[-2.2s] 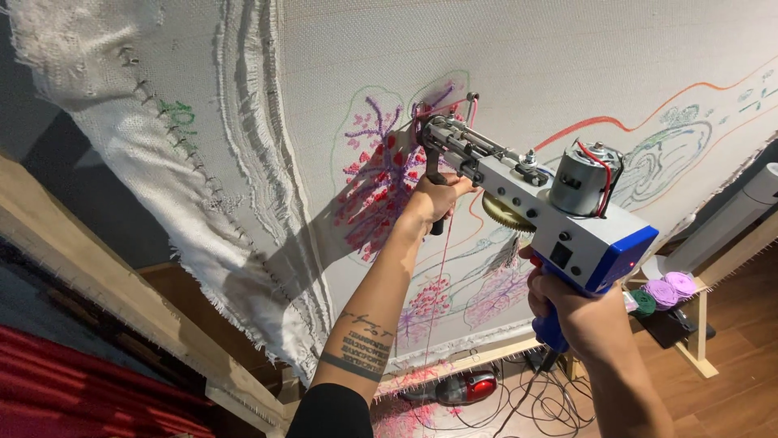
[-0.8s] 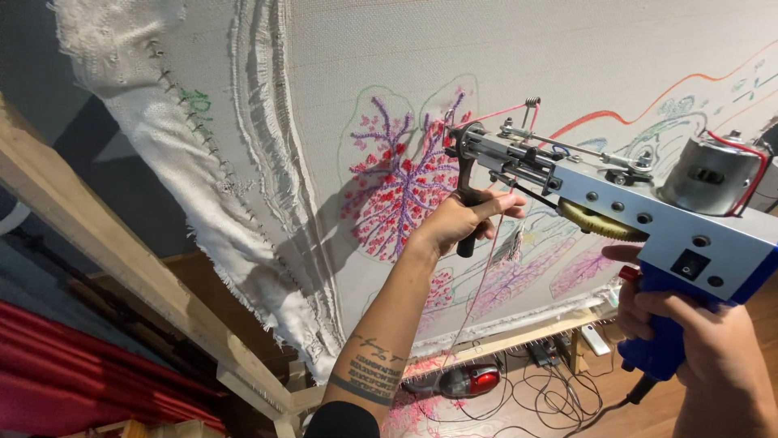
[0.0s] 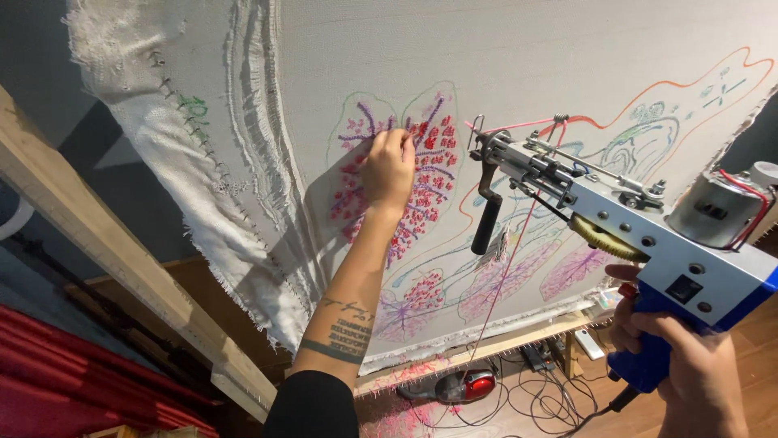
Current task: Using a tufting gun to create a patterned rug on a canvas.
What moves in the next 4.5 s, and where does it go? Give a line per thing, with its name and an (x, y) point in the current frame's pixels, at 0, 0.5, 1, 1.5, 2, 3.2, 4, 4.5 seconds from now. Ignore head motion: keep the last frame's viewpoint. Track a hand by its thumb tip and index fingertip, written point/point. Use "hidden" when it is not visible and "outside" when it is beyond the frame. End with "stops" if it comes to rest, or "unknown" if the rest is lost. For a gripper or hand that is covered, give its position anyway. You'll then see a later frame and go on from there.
blue and silver tufting gun: (632, 231) (623, 240) (608, 254) (604, 264) (606, 260) (614, 255) (637, 208) (610, 182)
left hand: (404, 140)/(406, 139) (446, 176)/(432, 173) (495, 236)/(504, 243) (491, 254)/(490, 260) (484, 246)/(491, 242) (490, 235)/(498, 245) (503, 203)/(504, 208) (491, 185)/(486, 197)
right hand: (640, 324)/(632, 275) (633, 328)/(624, 285) (634, 341)/(615, 289) (628, 345)/(596, 298) (630, 343)/(591, 299) (642, 338)/(608, 284) (658, 310)/(624, 255) (634, 281)/(605, 232)

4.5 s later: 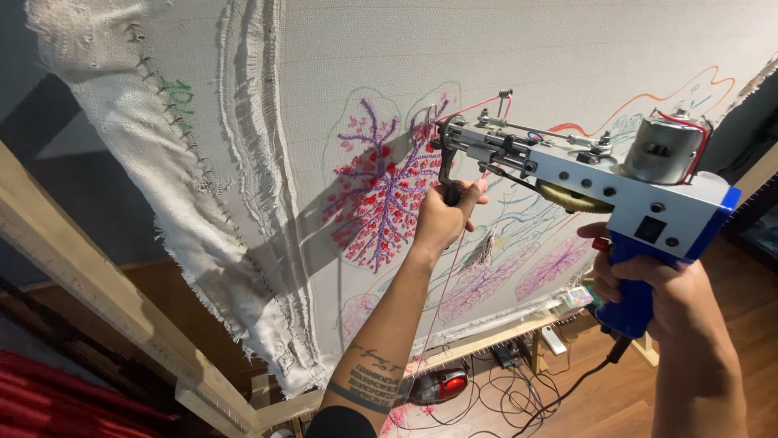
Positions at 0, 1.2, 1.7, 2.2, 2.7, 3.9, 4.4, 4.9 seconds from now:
blue and silver tufting gun: (598, 185) (543, 163) (610, 176) (649, 190) (653, 196) (629, 221) (628, 218) (648, 218)
left hand: (481, 186)/(476, 199) (473, 158)/(474, 157) (489, 180)/(496, 186) (509, 187)/(514, 191) (506, 188)/(512, 190) (484, 254)/(481, 255) (504, 242)/(492, 231) (492, 216)/(471, 222)
right hand: (623, 281)/(594, 233) (555, 248)/(544, 211) (625, 273)/(599, 224) (668, 291)/(621, 238) (666, 303)/(619, 249) (652, 310)/(629, 266) (660, 310)/(621, 268) (666, 312)/(636, 262)

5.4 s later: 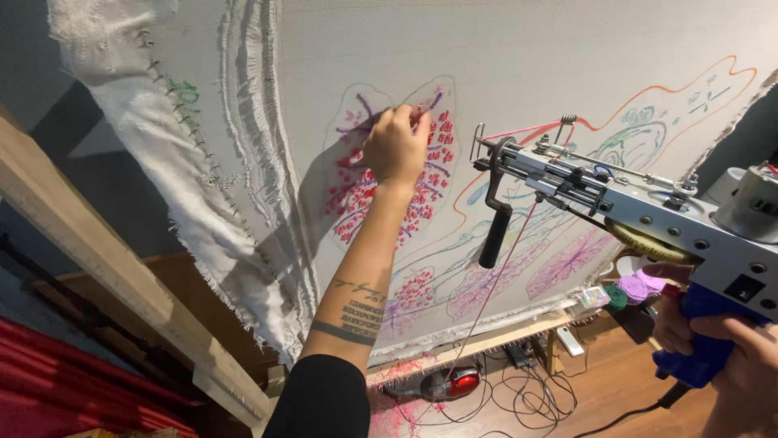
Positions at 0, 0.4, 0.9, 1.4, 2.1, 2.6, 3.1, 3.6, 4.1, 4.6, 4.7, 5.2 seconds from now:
blue and silver tufting gun: (676, 226) (674, 225) (666, 221) (668, 223) (665, 225) (640, 185) (659, 185) (662, 191) (624, 184) (608, 174) (602, 171) (562, 167)
left hand: (421, 115)/(413, 118) (419, 126)/(420, 133) (425, 116)/(420, 110) (442, 137)/(433, 127) (439, 149)/(431, 160) (507, 203)/(510, 190) (508, 214)/(512, 218) (505, 226)/(509, 229) (509, 199)/(499, 193) (504, 189)/(495, 185) (502, 187)/(494, 181) (493, 164)/(486, 161)
right hand: (699, 325)/(645, 266) (696, 322)/(646, 265) (688, 318)/(644, 260) (693, 318)/(643, 260) (691, 320)/(642, 265) (677, 282)/(629, 231) (689, 278)/(632, 238) (689, 286)/(627, 245) (651, 277)/(610, 235) (633, 262)/(594, 223) (625, 260)/(591, 220) (577, 261)/(562, 216)

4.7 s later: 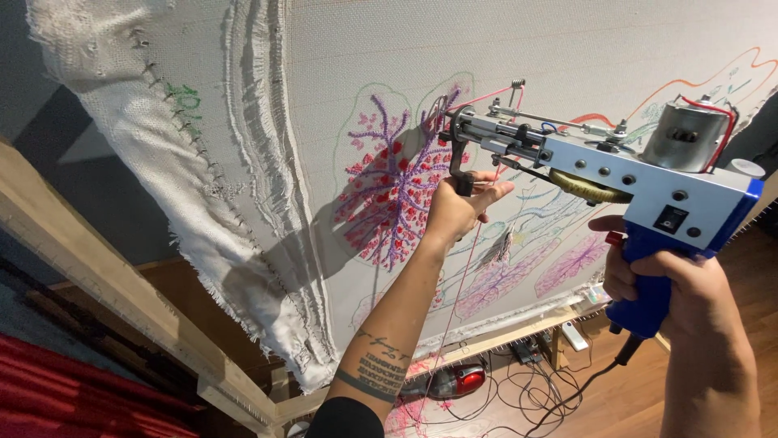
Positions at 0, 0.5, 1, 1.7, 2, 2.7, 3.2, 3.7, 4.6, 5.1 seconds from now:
blue and silver tufting gun: (611, 172) (569, 167) (567, 161) (633, 176) (660, 176) (689, 186) (683, 190) (655, 200) (627, 188) (618, 179)
left hand: (506, 189)/(498, 183) (496, 166)/(489, 162) (495, 155)/(489, 153) (506, 170)/(516, 175) (510, 166)/(522, 173) (431, 118)/(426, 109) (424, 114)/(422, 113) (435, 159)/(436, 171) (505, 213)/(505, 221) (510, 206)/(507, 206)
right hand: (638, 265)/(601, 223) (587, 266)/(570, 220) (582, 253)/(568, 212) (662, 280)/(623, 225) (680, 292)/(639, 228) (704, 299)/(661, 242) (702, 298)/(657, 242) (680, 300)/(645, 248) (655, 285)/(619, 237) (650, 275)/(608, 231)

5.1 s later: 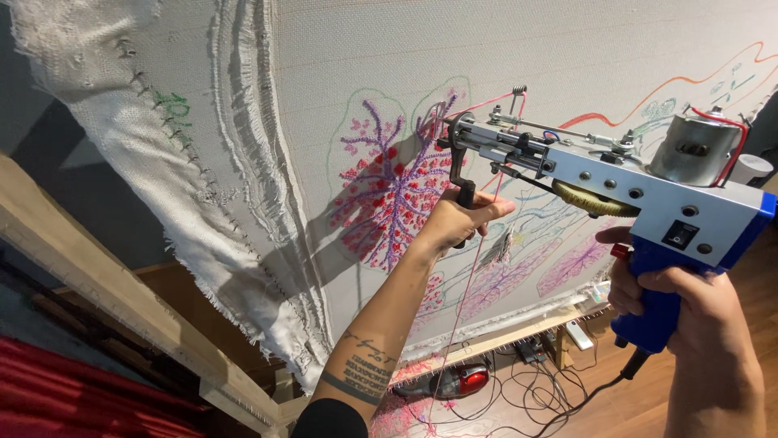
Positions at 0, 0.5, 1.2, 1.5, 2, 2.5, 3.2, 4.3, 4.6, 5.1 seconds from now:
blue and silver tufting gun: (615, 183) (594, 170) (564, 170) (567, 167) (631, 183) (676, 195) (433, 225) (511, 264) (570, 282) (618, 299)
left hand: (508, 210)/(505, 210) (505, 193)/(501, 194) (496, 173)/(495, 172) (496, 166)/(494, 164) (508, 182)/(517, 187) (515, 183)/(524, 181) (344, 276)/(351, 269) (414, 292)/(419, 287) (455, 299)/(460, 294) (491, 302)/(498, 296)
right hand: (648, 280)/(605, 235) (611, 272)/(590, 226) (584, 266)/(570, 224) (586, 262)/(572, 217) (659, 287)/(621, 229) (706, 304)/(653, 242) (434, 131)/(442, 135) (541, 302)/(530, 302) (590, 333)/(570, 319) (641, 361)/(631, 345)

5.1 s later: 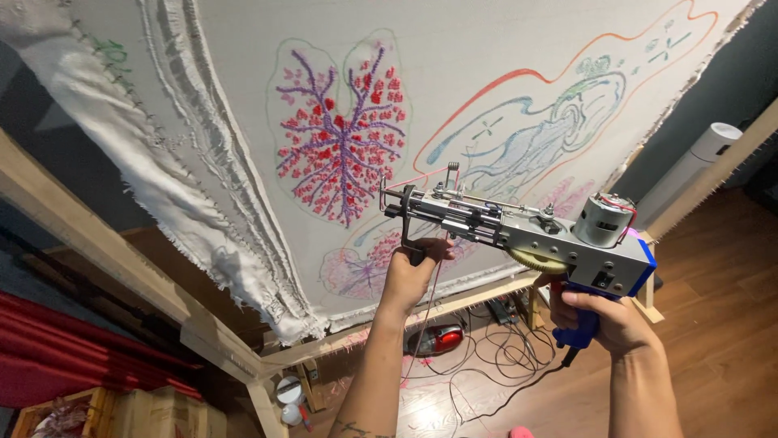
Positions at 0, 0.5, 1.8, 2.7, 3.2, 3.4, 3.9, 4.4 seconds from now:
blue and silver tufting gun: (554, 246) (558, 247) (566, 149) (528, 129) (498, 140) (506, 129) (520, 111) (569, 130)
left hand: (439, 252)/(446, 246) (450, 253)/(451, 257) (454, 154)/(454, 149) (451, 129)/(448, 130) (437, 125)/(436, 123) (445, 120)/(443, 119) (451, 108)/(450, 104) (451, 141)/(461, 141)
right hand: (572, 302)/(565, 288) (577, 305)/(559, 292) (567, 225)/(550, 207) (524, 198)/(519, 184) (491, 202)/(488, 190) (497, 197)/(495, 185) (511, 187)/(507, 165) (571, 213)/(558, 193)

